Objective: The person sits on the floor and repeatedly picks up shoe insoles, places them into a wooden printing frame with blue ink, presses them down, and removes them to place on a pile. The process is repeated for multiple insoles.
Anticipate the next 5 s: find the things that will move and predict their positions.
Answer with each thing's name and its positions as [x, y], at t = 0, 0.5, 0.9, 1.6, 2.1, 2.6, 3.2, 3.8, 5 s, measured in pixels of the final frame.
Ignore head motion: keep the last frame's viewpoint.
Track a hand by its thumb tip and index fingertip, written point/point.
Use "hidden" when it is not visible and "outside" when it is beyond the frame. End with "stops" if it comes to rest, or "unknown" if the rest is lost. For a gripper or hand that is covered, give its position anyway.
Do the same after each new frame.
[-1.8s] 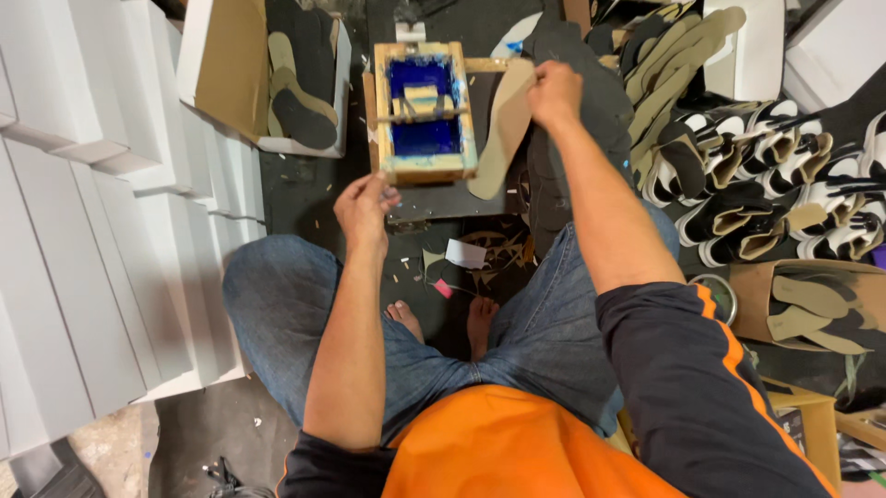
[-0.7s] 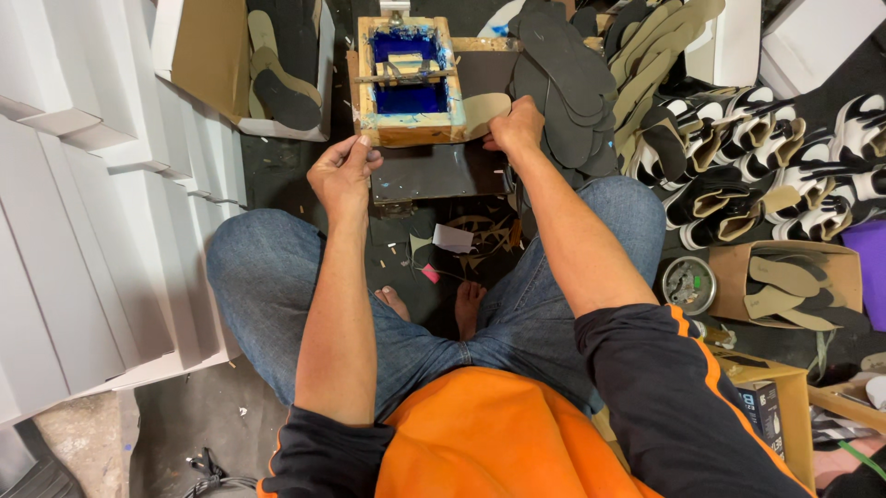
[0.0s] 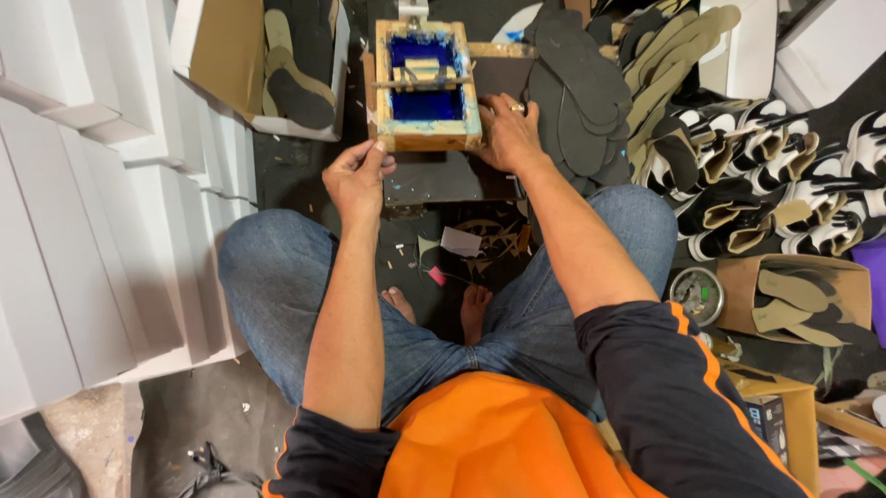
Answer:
wooden screen printing frame: [426, 84] [427, 85] [423, 102] [424, 105] [426, 103] [425, 105] [421, 102] stops
wooden squeegee: [422, 76] [422, 76] [422, 76] [409, 104] [419, 112] [400, 112] [428, 94] [423, 82] [423, 82]
tan and black insole: [483, 122] [484, 124] [484, 131] [484, 131] [484, 131] [484, 131] [484, 131] [484, 131] [471, 64]
left hand: [380, 142]/[379, 142] [381, 144]/[380, 142] [388, 162]/[391, 176] [395, 170]/[391, 176] [397, 173]/[392, 178] [399, 172]/[394, 177] [407, 171]/[401, 187] [387, 153]/[390, 166] [381, 162]/[387, 163]
right hand: [471, 149]/[473, 107] [471, 153]/[476, 114] [488, 97]/[485, 70] [420, 126]/[423, 122] [432, 126]/[429, 135] [412, 125]/[401, 130] [450, 97]/[427, 101] [477, 75]/[480, 54] [516, 73]/[510, 74]

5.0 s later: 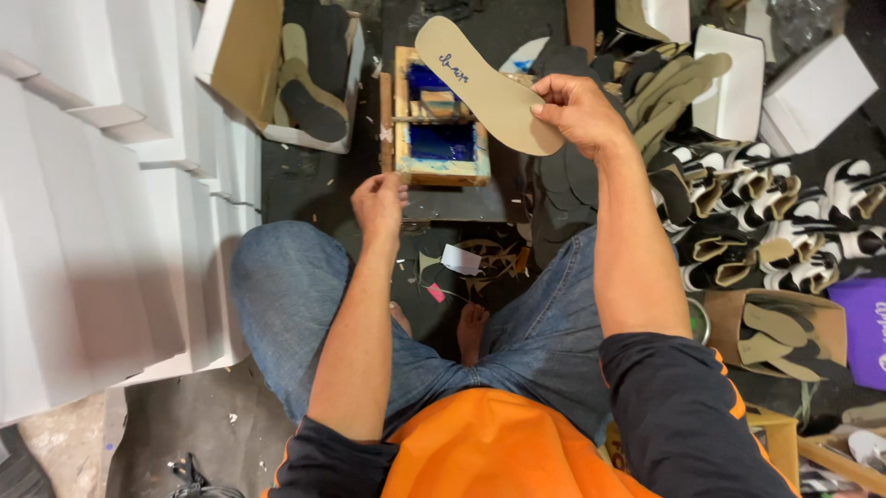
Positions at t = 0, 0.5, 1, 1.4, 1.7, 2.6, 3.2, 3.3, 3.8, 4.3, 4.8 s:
tan and black insole: [487, 91] [387, 71] [326, 99] stops
tan and black insole: [568, 96] [568, 96] [568, 96] [592, 96] [591, 87] [521, 155] [505, 158] stops
left hand: [396, 178]/[401, 179] [400, 180]/[405, 183] [397, 186]/[405, 187] [395, 184]/[403, 185] [396, 174]/[403, 178] [399, 155]/[406, 164] [400, 148]/[406, 159] [400, 150]/[406, 159] [398, 151]/[406, 160] [398, 160]/[405, 175] [408, 190]/[408, 198]
right hand: [533, 105]/[528, 105] [426, 89]/[419, 72] [543, 89]/[549, 69] [576, 136]/[599, 111] [617, 122]/[611, 106] [528, 180]/[543, 152] [510, 140]/[492, 140] [510, 145]/[498, 148] [482, 158]/[489, 147] [523, 77]/[525, 81] [450, 115]/[437, 111]

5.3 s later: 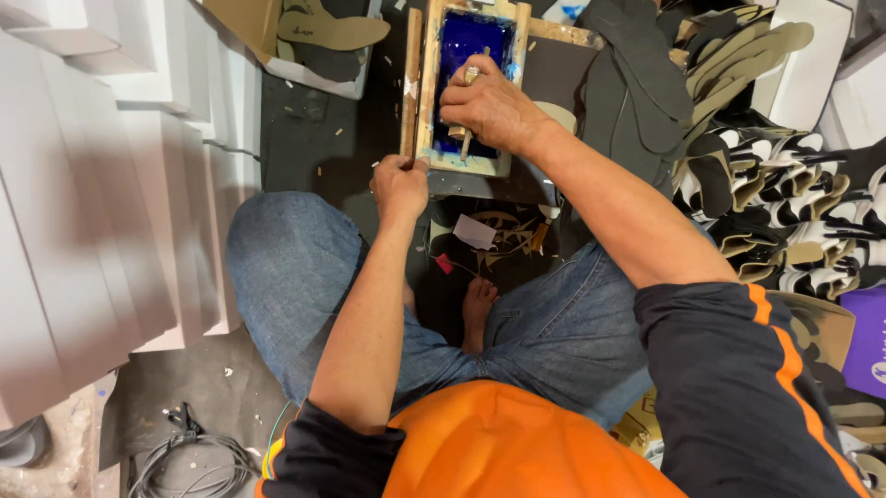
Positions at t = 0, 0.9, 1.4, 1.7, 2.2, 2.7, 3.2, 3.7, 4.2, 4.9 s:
wooden screen printing frame: [469, 86] [470, 85] [474, 80] [478, 71] [474, 74] [470, 79] [470, 77] [474, 78] [473, 74] [484, 66]
wooden squeegee: [467, 104] [469, 53] stops
tan and black insole: [550, 119] [550, 119] [550, 119] [537, 129] [582, 80] [496, 17] [309, 31] stops
tan and black insole: [641, 58] [641, 58] [641, 58] [641, 58] [641, 58] [641, 58] [641, 58] [645, 55] [657, 36] [550, 128]
left hand: [423, 158]/[419, 168] [422, 162]/[426, 177] [412, 141]/[422, 157] [411, 129]/[416, 143] [406, 130]/[414, 144] [412, 131]/[414, 147] [409, 132]/[414, 149] [408, 136]/[414, 151] [407, 134]/[409, 148] [421, 128]/[419, 132]
right hand: [467, 106]/[452, 122] [497, 63]/[470, 42] [545, 90]/[557, 56] [548, 121]/[548, 96] [615, 84]/[613, 83] [547, 44]/[549, 48] [462, 43]/[463, 24] [645, 101]/[679, 73] [691, 101]/[680, 92] [555, 97]/[545, 93]

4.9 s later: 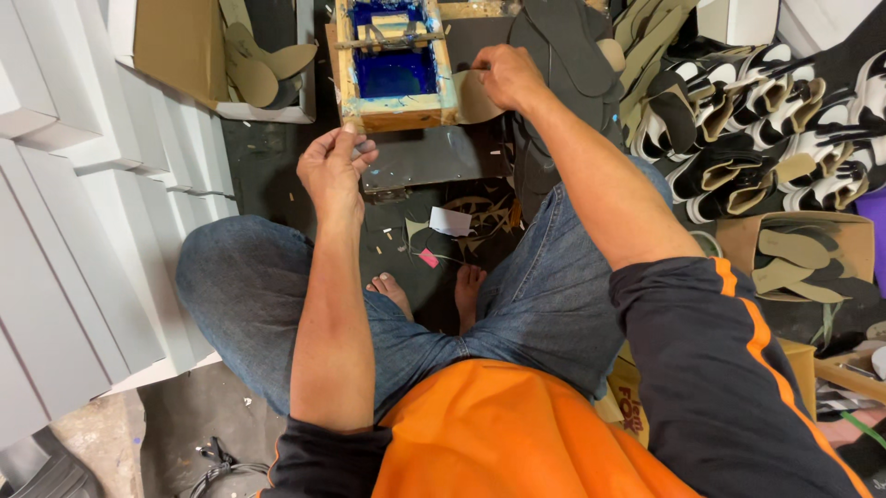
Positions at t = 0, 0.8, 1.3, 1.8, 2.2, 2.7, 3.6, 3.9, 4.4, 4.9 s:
wooden screen printing frame: [393, 54] [395, 56] [395, 58] [395, 73] [398, 80] [395, 75] stops
wooden squeegee: [390, 33] [390, 33] [390, 33] [390, 33] [389, 63] [385, 88] [396, 58] [394, 69] stops
tan and black insole: [473, 97] [471, 102] [472, 106] [457, 116] [457, 116] [457, 116] [457, 116] [457, 116] [457, 116] [474, 112]
left hand: [349, 125]/[352, 130] [350, 124]/[353, 129] [350, 126]/[351, 131] [355, 140]/[362, 159] [369, 159]/[375, 179] [370, 157]/[373, 172] [373, 152]/[380, 168] [371, 155]/[372, 166] [367, 148]/[369, 159] [359, 141]/[361, 153]
right hand: [481, 69]/[473, 68] [478, 84]/[476, 75] [487, 88]/[482, 75] [446, 33]/[435, 14] [403, 63]/[383, 51] [387, 88]/[372, 106] [431, 59]/[391, 52] [407, 72]/[392, 62] [434, 36]/[436, 20] [481, 94]/[482, 86]

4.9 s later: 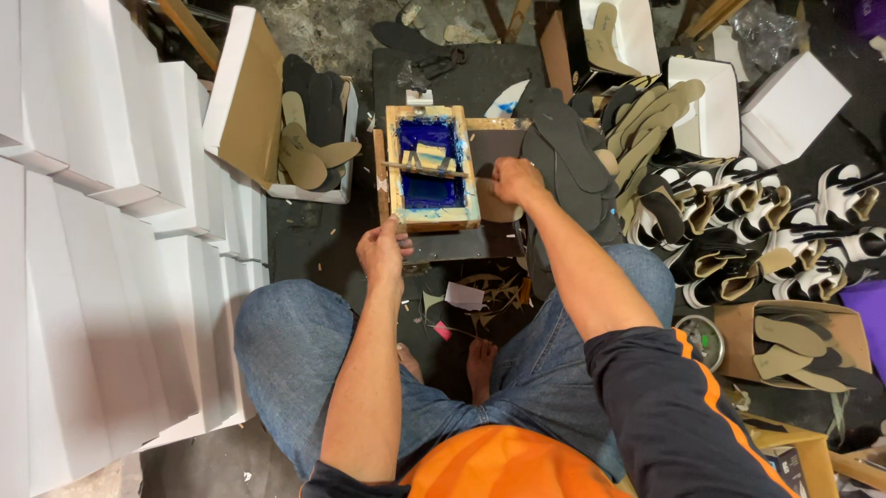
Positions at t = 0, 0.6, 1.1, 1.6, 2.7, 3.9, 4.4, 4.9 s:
tan and black insole: [493, 201] [513, 135] [401, 129] [319, 150] stops
tan and black insole: [570, 142] [570, 142] [570, 142] [570, 142] [566, 132] [489, 187] [474, 193] [474, 198]
right hand: [496, 187]/[497, 181] [545, 133]/[542, 124] [430, 135]/[430, 128] [444, 131]/[445, 123] [556, 163]/[569, 152] [496, 174]/[489, 182] [486, 171]/[490, 136] [492, 179]/[493, 159]

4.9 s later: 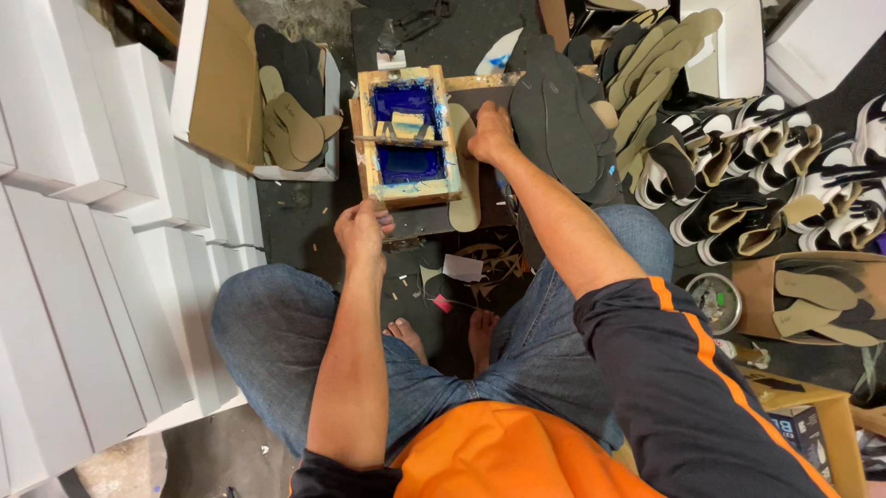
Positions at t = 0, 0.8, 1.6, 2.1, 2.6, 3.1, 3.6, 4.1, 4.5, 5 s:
wooden squeegee: [406, 131] [406, 131] [406, 131] [406, 131] [400, 140] [415, 147] [405, 153] [436, 153] [418, 124] [417, 137]
tan and black insole: [464, 166] [482, 145] [480, 154] stops
left hand: [373, 199]/[373, 206] [369, 191]/[374, 200] [369, 179]/[371, 191] [370, 180]/[373, 193] [378, 208]/[383, 212] [383, 211]/[385, 216] [383, 211]/[383, 218] [386, 211]/[384, 218] [384, 211]/[392, 218] [377, 200]/[379, 208]
right hand: [481, 145]/[481, 122] [505, 161]/[501, 155] [483, 174]/[486, 174] [483, 173]/[501, 172] [417, 153]/[408, 122] [405, 157]/[404, 158] [404, 157]/[400, 171] [428, 155]/[438, 170] [423, 123]/[400, 123] [473, 142]/[476, 113]

